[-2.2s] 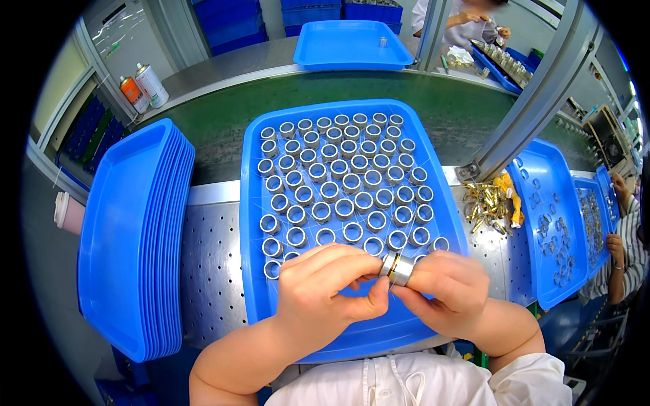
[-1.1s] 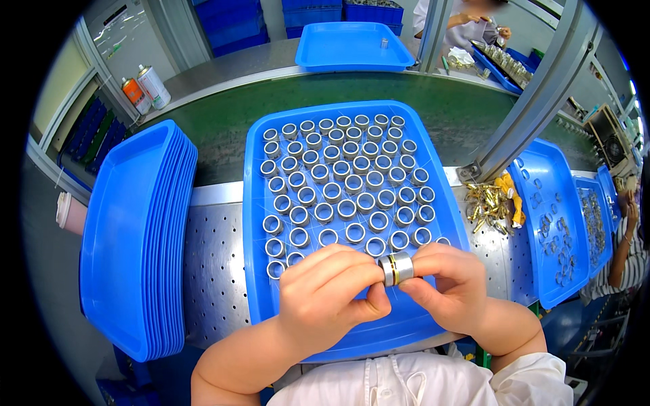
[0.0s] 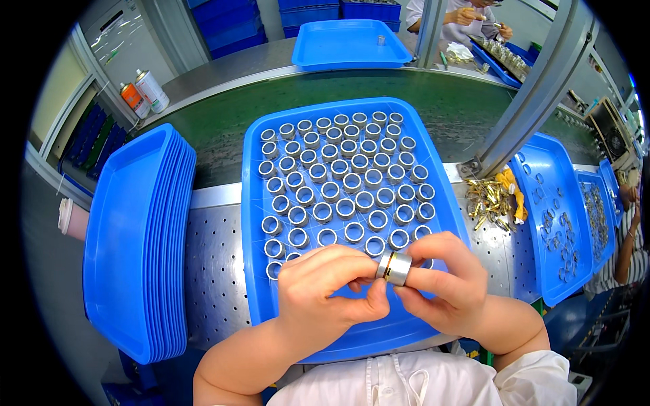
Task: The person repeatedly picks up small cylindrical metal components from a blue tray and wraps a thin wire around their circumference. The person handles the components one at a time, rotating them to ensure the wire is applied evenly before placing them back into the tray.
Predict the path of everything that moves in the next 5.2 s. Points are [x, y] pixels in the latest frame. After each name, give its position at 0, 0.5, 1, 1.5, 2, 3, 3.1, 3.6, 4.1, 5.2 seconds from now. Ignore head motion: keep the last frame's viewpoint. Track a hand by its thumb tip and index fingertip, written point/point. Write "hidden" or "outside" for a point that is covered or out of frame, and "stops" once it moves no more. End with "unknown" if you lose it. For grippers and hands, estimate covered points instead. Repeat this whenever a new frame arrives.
silver metal cylinder with gold band: [394, 267] [396, 262] [396, 262] [393, 267] [392, 263] [393, 268] [395, 263] [395, 267] [399, 260] [405, 256]
left hand: [380, 280]/[375, 271] [375, 277]/[376, 266] [374, 278]/[376, 267] [376, 280]/[373, 269] [378, 278]/[375, 266] [374, 282]/[376, 268] [375, 280]/[376, 269] [382, 273]/[380, 273] [389, 283]/[386, 273] [378, 270]/[378, 253]
right hand: [395, 286]/[399, 272] [397, 288]/[399, 266] [396, 289]/[400, 266] [394, 289]/[396, 270] [396, 286]/[397, 267] [394, 288]/[394, 268] [395, 287]/[396, 265] [394, 288]/[398, 269] [398, 281]/[402, 264] [403, 277]/[411, 262]

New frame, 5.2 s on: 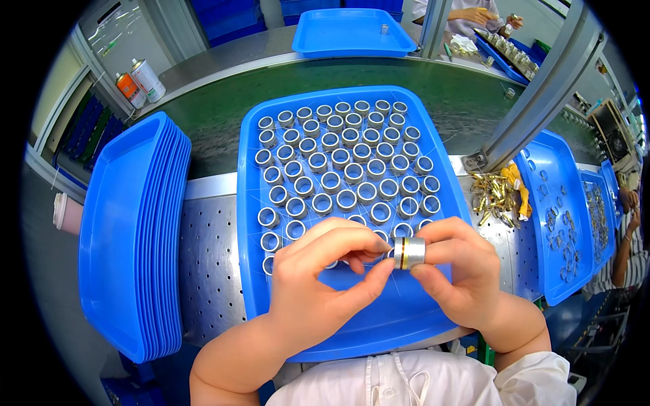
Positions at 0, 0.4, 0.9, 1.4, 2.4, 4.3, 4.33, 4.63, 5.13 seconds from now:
left hand: [380, 267]/[381, 249] [383, 269]/[380, 260] [373, 271]/[378, 267] [378, 270]/[384, 258] [375, 272]/[377, 261] [385, 276]/[381, 256] [385, 275]/[382, 256] [386, 273]/[383, 250] [385, 281]/[381, 259]
right hand: [407, 275]/[416, 259] [408, 276]/[419, 262] [401, 284]/[410, 269] [405, 279]/[413, 264] [402, 281]/[408, 267] stops

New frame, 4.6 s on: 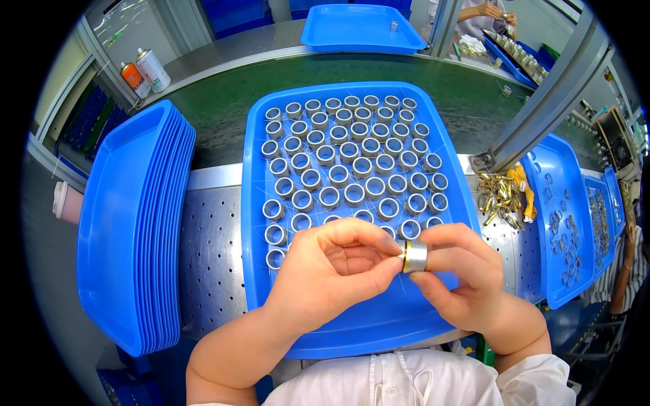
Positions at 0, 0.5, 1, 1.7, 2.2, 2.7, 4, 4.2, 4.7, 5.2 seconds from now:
silver metal cylinder with gold band: [413, 256] [412, 259] [411, 260] [420, 256] [420, 258] [422, 261] stops
left hand: [394, 270]/[392, 246] [393, 278]/[390, 255] [393, 280]/[390, 255] [401, 286]/[403, 249] [400, 286]/[405, 259] [403, 287]/[409, 262] [405, 293]/[407, 260] stops

